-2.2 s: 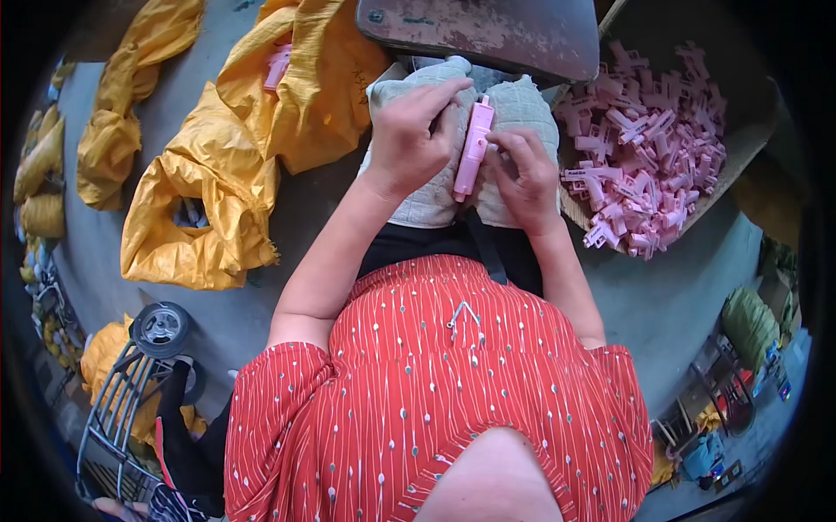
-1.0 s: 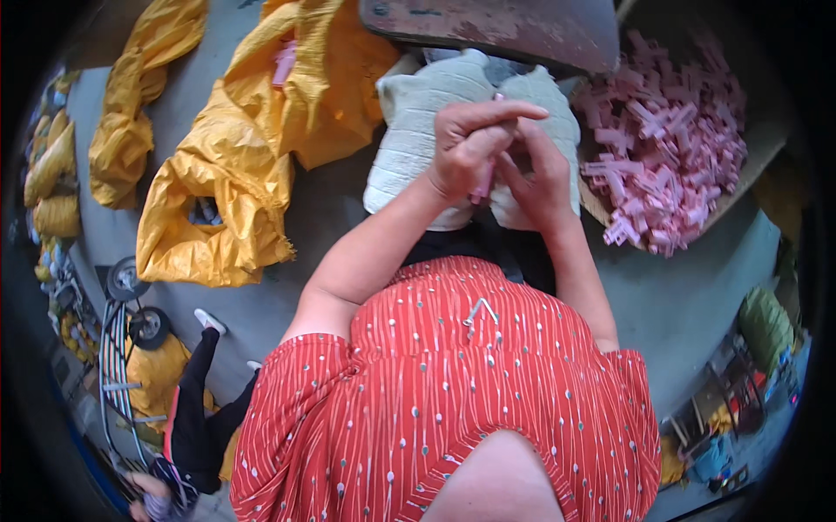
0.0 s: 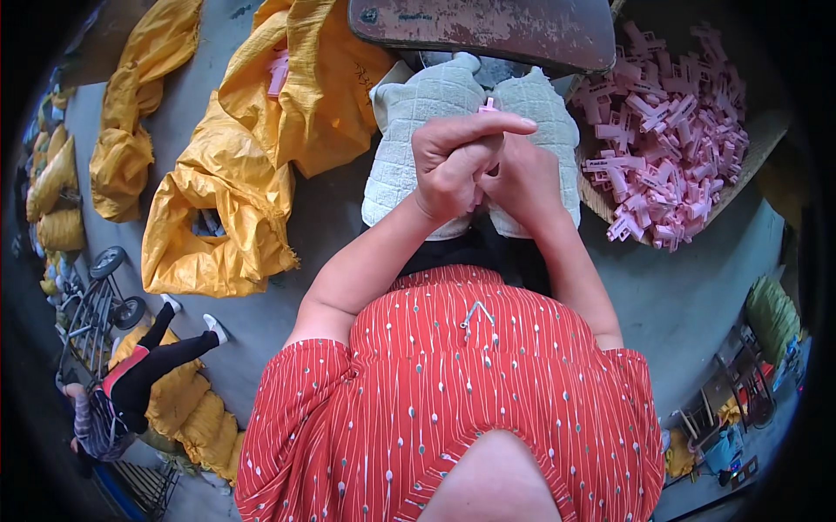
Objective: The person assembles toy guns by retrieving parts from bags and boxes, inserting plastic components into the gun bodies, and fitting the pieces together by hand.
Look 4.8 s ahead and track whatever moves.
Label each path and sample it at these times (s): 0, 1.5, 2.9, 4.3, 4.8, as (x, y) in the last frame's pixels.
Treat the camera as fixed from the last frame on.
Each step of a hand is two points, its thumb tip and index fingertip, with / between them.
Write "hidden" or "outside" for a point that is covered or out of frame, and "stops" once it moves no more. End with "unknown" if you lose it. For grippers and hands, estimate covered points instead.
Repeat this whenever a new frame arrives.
yellow woven sack: (307, 85) (307, 85) (307, 94) (229, 93) (295, 97)
left hand: (484, 145)/(525, 123) (517, 167)/(549, 159) (256, 163)/(258, 151) (214, 99)/(210, 85) (319, 160)/(321, 166)
right hand: (476, 169)/(488, 144) (476, 159)/(479, 133) (305, 29)/(286, 0) (269, 3)/(261, 0) outside

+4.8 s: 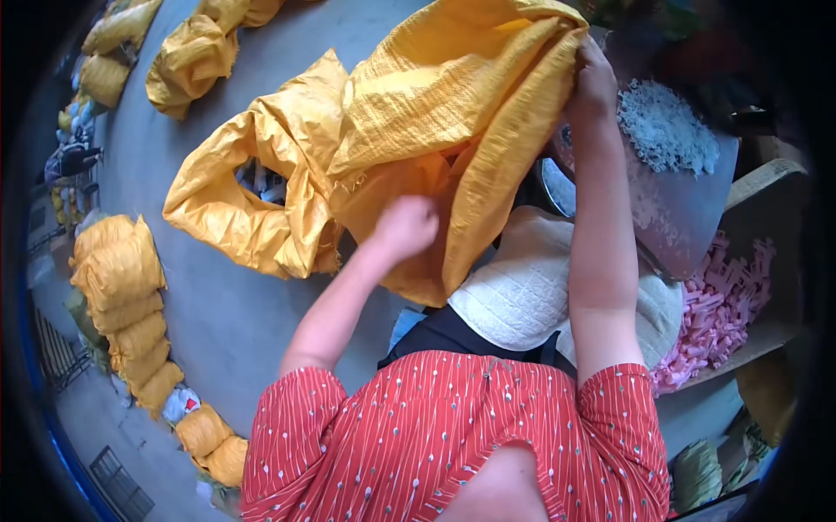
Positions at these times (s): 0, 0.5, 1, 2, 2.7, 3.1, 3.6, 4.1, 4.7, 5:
yellow woven sack: (444, 144) (432, 120) (432, 108) (402, 56) (418, 115) (437, 127) (451, 147) stops
pink toy gun: hidden hidden hidden (673, 271) (690, 329) (687, 315) (645, 288) (602, 278) (623, 280) (626, 282)
left hand: (432, 218)/(427, 221) (370, 53)/(364, 52) (419, 9)/(419, 14) (393, 15)/(394, 19) (332, 179)/(323, 171) (483, 187)/(480, 170) (479, 102)/(465, 110) (595, 292)/(609, 249) (610, 298)/(636, 275) (616, 298)/(639, 278)
right hand: (576, 31)/(556, 17) (477, 128)/(480, 121) (729, 252)/(730, 245) (669, 272)/(684, 266) (687, 344)/(691, 322) (675, 326)/(683, 313) (622, 313)/(660, 291) (668, 251)/(685, 226) (672, 225)/(682, 207) (691, 199)/(694, 189)

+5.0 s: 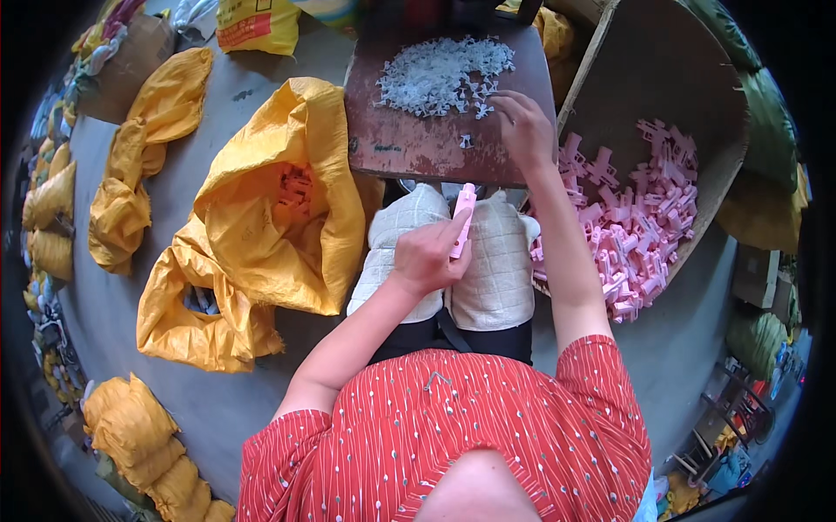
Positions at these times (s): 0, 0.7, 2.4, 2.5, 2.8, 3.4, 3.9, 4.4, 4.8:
pink toy gun: (461, 222) (444, 251) (460, 251) (460, 249) (453, 235) (448, 235) (289, 216) hidden hidden
pink toy gun: hidden hidden hidden hidden hidden hidden (586, 283) (496, 240) (454, 218)
left hand: (465, 241)/(470, 210) (449, 253)/(446, 215) (445, 260)/(470, 228) (444, 258)/(470, 227) (441, 238)/(459, 205) (455, 250)/(446, 210) (310, 230)/(278, 193) (472, 273)/(486, 246) (454, 240)/(440, 229)
right hand: (503, 111)/(498, 100) (509, 168)/(504, 161) (446, 269)/(457, 232) (445, 270)/(457, 233) (443, 262)/(452, 244) (560, 296)/(567, 298) (582, 298)/(580, 295) (525, 223)/(508, 201) (467, 135)/(471, 126)

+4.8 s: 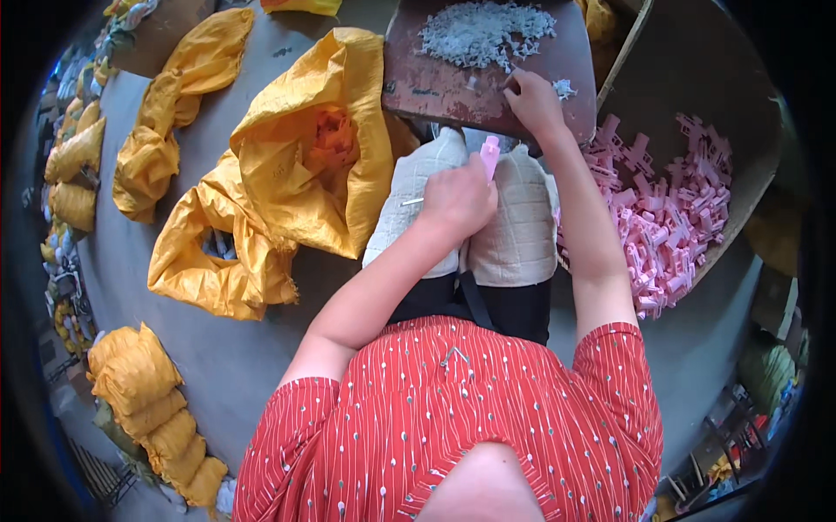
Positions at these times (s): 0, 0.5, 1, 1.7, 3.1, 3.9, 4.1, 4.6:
pink toy gun: (487, 163) (477, 189) (478, 190) (482, 191) (315, 134) hidden hidden hidden
pink toy gun: hidden hidden hidden hidden (605, 206) (444, 206) (460, 210) (463, 223)
thin metal tool: (413, 201) hidden hidden hidden hidden hidden (402, 217) hidden
left hand: (485, 185)/(472, 173) (450, 156)/(474, 129) (474, 192)/(505, 173) (459, 195)/(489, 167) (332, 175)/(316, 134) (455, 198)/(444, 161) (476, 205)/(471, 177) (456, 182)/(481, 155)
right hand: (505, 90)/(509, 83) (496, 207)/(492, 196) (482, 219)/(483, 209) (469, 215)/(478, 198) (595, 208)/(610, 200) (468, 83)/(465, 75) (477, 90)/(479, 85) (487, 217)/(489, 203)

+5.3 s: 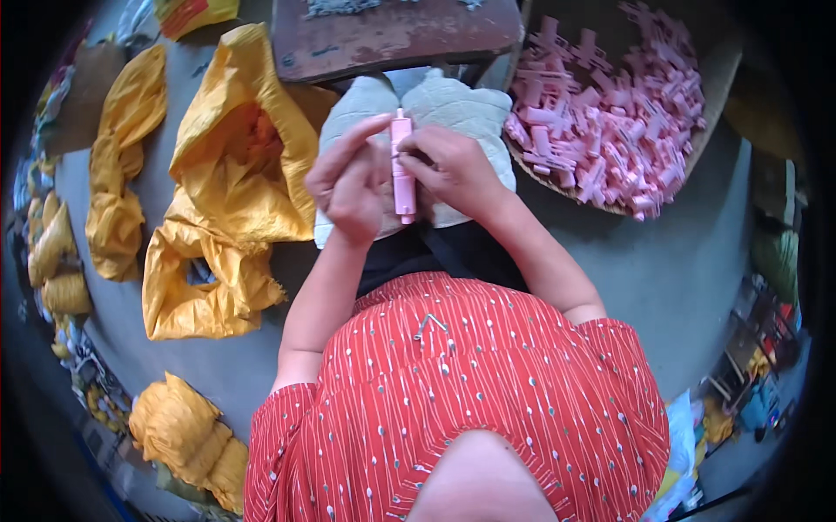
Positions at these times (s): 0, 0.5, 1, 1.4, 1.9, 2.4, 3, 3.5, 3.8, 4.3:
pink toy gun: hidden hidden hidden (524, 135) (510, 64) (397, 111) (396, 131) (397, 134) (397, 135) (411, 130)
left hand: (368, 150)/(385, 109) (388, 135)/(412, 102) (344, 152)/(356, 113) (394, 145)/(390, 113) (378, 105)/(353, 48) (402, 137)/(388, 94) (336, 110)/(351, 77) (387, 117)/(409, 81) (372, 125)/(391, 84) (402, 126)/(424, 104)
right hand: (405, 159)/(409, 152) (406, 172)/(414, 148) (499, 103)/(497, 100) (520, 140)/(527, 137) (545, 56)/(534, 46) (472, 7)/(475, 2) (426, 116)/(419, 105) (420, 148)/(418, 132) (410, 145)/(411, 123) (410, 159)/(412, 143)

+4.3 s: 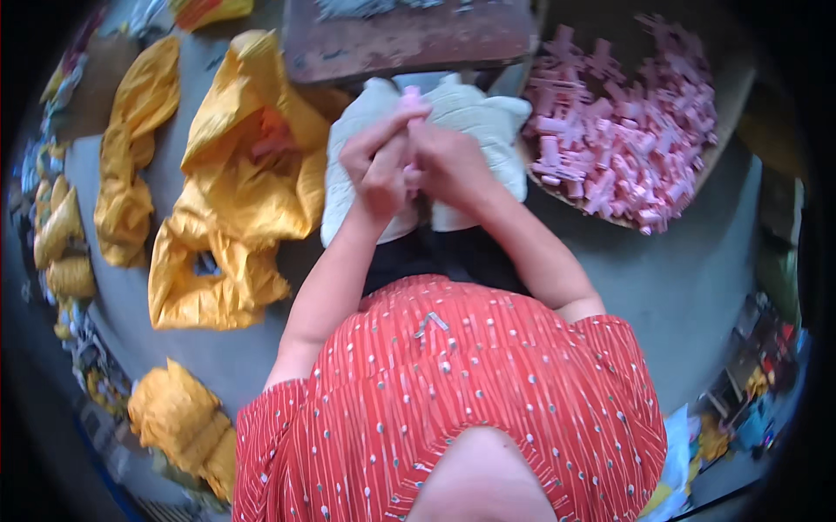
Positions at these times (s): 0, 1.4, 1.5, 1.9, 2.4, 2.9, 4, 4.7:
pink toy gun: hidden (465, 87) (423, 91) (394, 122) (406, 142) (399, 148) (405, 142) (388, 137)
left hand: (402, 139)/(424, 117) (412, 89)/(405, 56) (374, 86)/(373, 58) (400, 138)/(385, 94) (397, 135)/(386, 105) (353, 113)/(367, 68) (373, 126)/(392, 94) (386, 156)/(368, 107)
right hand: (411, 169)/(414, 153) (462, 129)/(467, 74) (435, 118)/(433, 60) (469, 11)/(465, 5) (466, 59)/(463, 55) (422, 158)/(414, 145) (399, 172)/(410, 148) (541, 158)/(562, 153)

